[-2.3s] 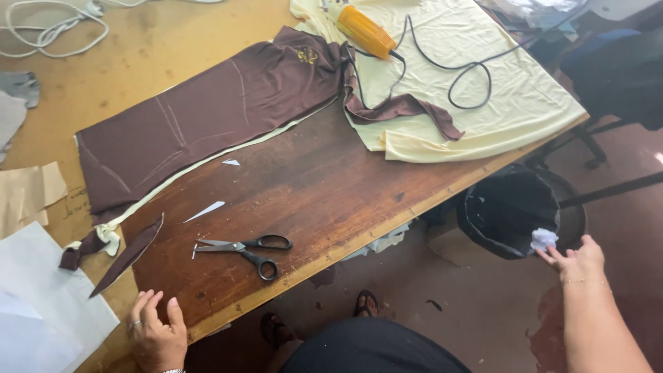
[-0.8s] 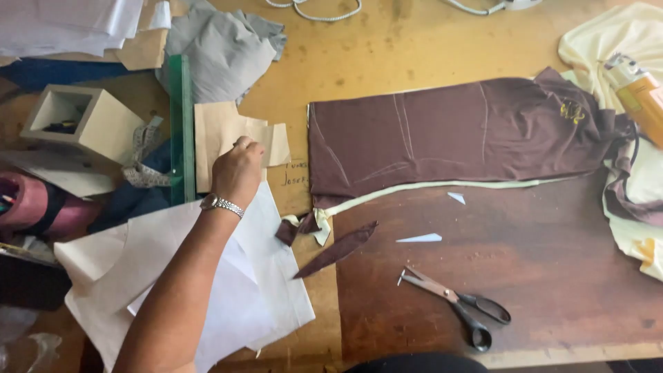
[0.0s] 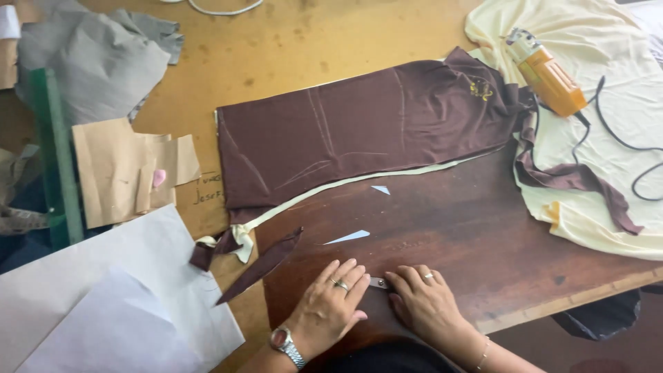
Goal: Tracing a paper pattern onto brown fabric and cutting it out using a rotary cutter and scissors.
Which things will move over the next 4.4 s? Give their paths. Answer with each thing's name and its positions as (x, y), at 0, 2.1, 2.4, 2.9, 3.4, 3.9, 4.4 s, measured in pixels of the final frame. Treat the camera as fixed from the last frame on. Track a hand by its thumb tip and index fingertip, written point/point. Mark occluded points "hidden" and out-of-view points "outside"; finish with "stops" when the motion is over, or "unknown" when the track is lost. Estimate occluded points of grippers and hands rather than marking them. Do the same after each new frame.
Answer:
black-handled scissors: (381, 283) (156, 227) stops
yellow electric rotary cutter: (546, 78) hidden (501, 259) (480, 260) (465, 240) (460, 226) (471, 241)
left hand: (363, 317)/(370, 278) (337, 201)/(339, 197) (372, 182)/(376, 176) (375, 166)/(381, 164) (374, 157)/(381, 164) (374, 159)/(378, 170) (371, 161)/(377, 171)

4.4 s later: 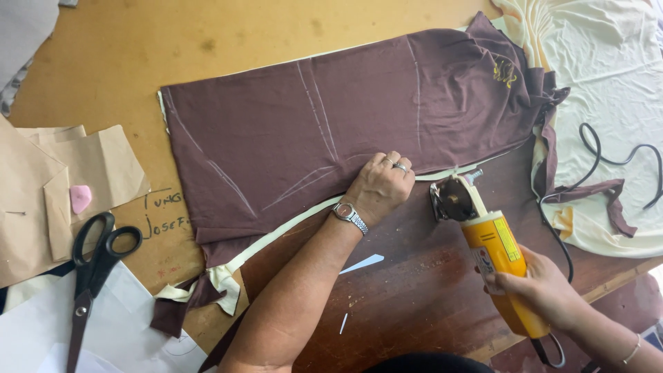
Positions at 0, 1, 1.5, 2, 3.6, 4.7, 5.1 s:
yellow electric rotary cutter: (499, 261) hidden hidden (440, 222) (451, 261) stops
white paper pattern piece: outside outside outside outside (556, 17) (402, 102) (402, 102)
pink tailor's chalk: (81, 198) (81, 198) (81, 198) (81, 198) (81, 198) (81, 198) (185, 168)
left hand: (391, 169)/(400, 182) (349, 261)/(345, 255) outside outside (343, 155)/(341, 146) (101, 228)/(92, 206) (74, 189)/(79, 190)

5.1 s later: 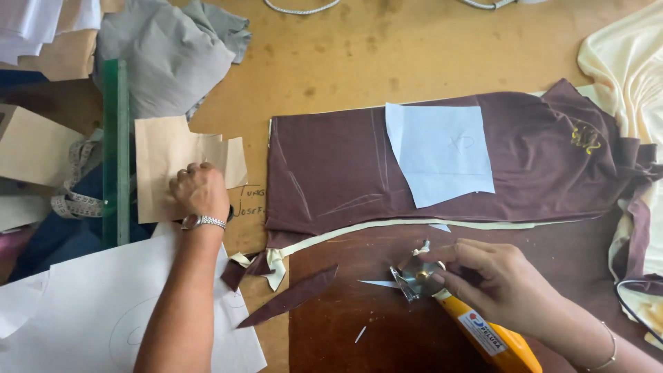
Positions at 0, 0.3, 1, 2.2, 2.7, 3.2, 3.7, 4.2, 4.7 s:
white paper pattern piece: (440, 152) (440, 152) (443, 148) (440, 144) (440, 142) stops
pink tailor's chalk: (266, 170) (334, 160) hidden hidden hidden (504, 152) (513, 149) (521, 151) (530, 153)
left hand: (203, 175)/(205, 176) (308, 168)/(325, 161) (434, 180)/(418, 132) (436, 170)/(412, 131) (440, 176)/(421, 134) (466, 156)/(450, 130) (485, 163)/(470, 121) (483, 162)/(468, 122) (481, 164)/(477, 130)
right hand: (438, 276)/(422, 260) (466, 238)/(427, 236) (493, 140)/(500, 124) (475, 111)/(479, 100) (473, 137)/(479, 113) (489, 180)/(490, 156) (489, 180)/(498, 157) (493, 170)/(504, 156) (531, 157)/(528, 137)

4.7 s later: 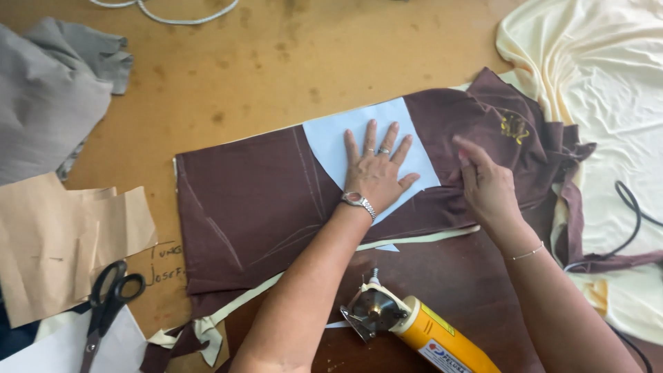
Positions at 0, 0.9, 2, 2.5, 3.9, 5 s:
pink tailor's chalk: (462, 156) (438, 174) (403, 78) (442, 166) hidden (428, 191)
left hand: (417, 173)/(408, 136) (438, 180)/(411, 131) (436, 183)/(405, 127) (430, 173)/(409, 129) (418, 166)/(415, 136) (419, 170)/(416, 138)
right hand: (464, 161)/(459, 139) (442, 181)/(444, 173) (402, 76)/(409, 72) (444, 165)/(443, 161) (402, 213)/(388, 212) (443, 190)/(434, 190)

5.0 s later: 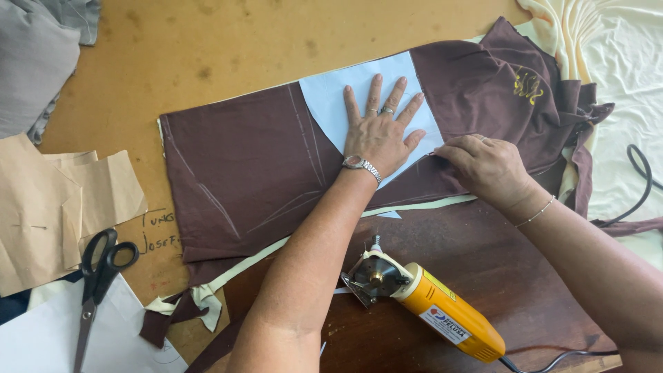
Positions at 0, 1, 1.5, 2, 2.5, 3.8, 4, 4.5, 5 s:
white paper pattern piece: (371, 112) (372, 110) (372, 108) (367, 109) (373, 108) (377, 102) (375, 104) (354, 111) (370, 113)
pink tailor's chalk: (432, 153) hidden hidden hidden hidden (316, 120) (308, 106) (319, 47) (399, 109)
left hand: (423, 130)/(421, 96) (423, 132)/(420, 94) (424, 132)/(421, 94) (411, 129)/(413, 112) (418, 148)/(412, 109) (403, 144)/(395, 148) (393, 144)/(392, 145) (398, 143)/(397, 126) (383, 136)/(395, 114)
right hand: (448, 152)/(439, 152) (397, 186)/(386, 184) (391, 189)/(378, 191) (434, 134)/(438, 131) (434, 134)/(430, 131) (317, 122)/(319, 117) (312, 110)/(313, 106) (318, 58)/(324, 51) (398, 114)/(401, 107)

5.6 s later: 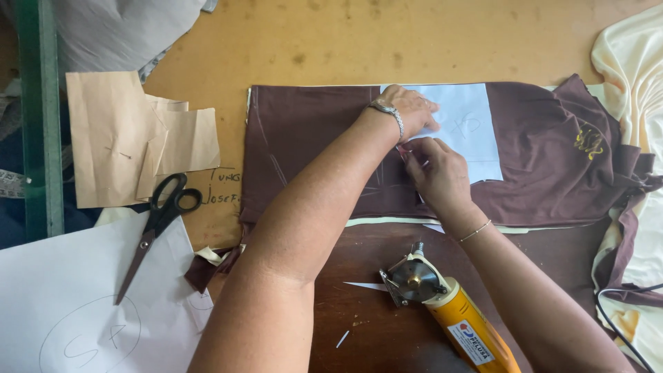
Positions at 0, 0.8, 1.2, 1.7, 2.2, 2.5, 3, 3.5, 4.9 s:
yellow electric rotary cutter: (458, 315) (458, 315) (458, 315) (458, 315) (458, 315) (458, 315) (451, 312) (448, 298) outside
white paper pattern piece: (452, 131) (449, 132) (449, 134) (447, 137) (445, 130) (452, 129) (459, 130) hidden outside
pink tailor's chalk: (401, 149) (407, 162) (415, 181) (455, 203) (418, 348) (389, 336) (348, 320) stops
left hand: (402, 140)/(434, 131) (398, 134)/(437, 130) (399, 135)/(437, 123) (399, 126)/(429, 130) (432, 197)/(440, 176) (428, 195)/(440, 179) (407, 145)/(414, 147) unknown
right hand: (407, 155)/(409, 150) (407, 163)/(411, 167) (417, 184)/(418, 187) (452, 206)/(456, 194) (431, 350)/(428, 345) (363, 339)/(360, 336) (457, 362)/(497, 323) (454, 351)/(484, 298) outside

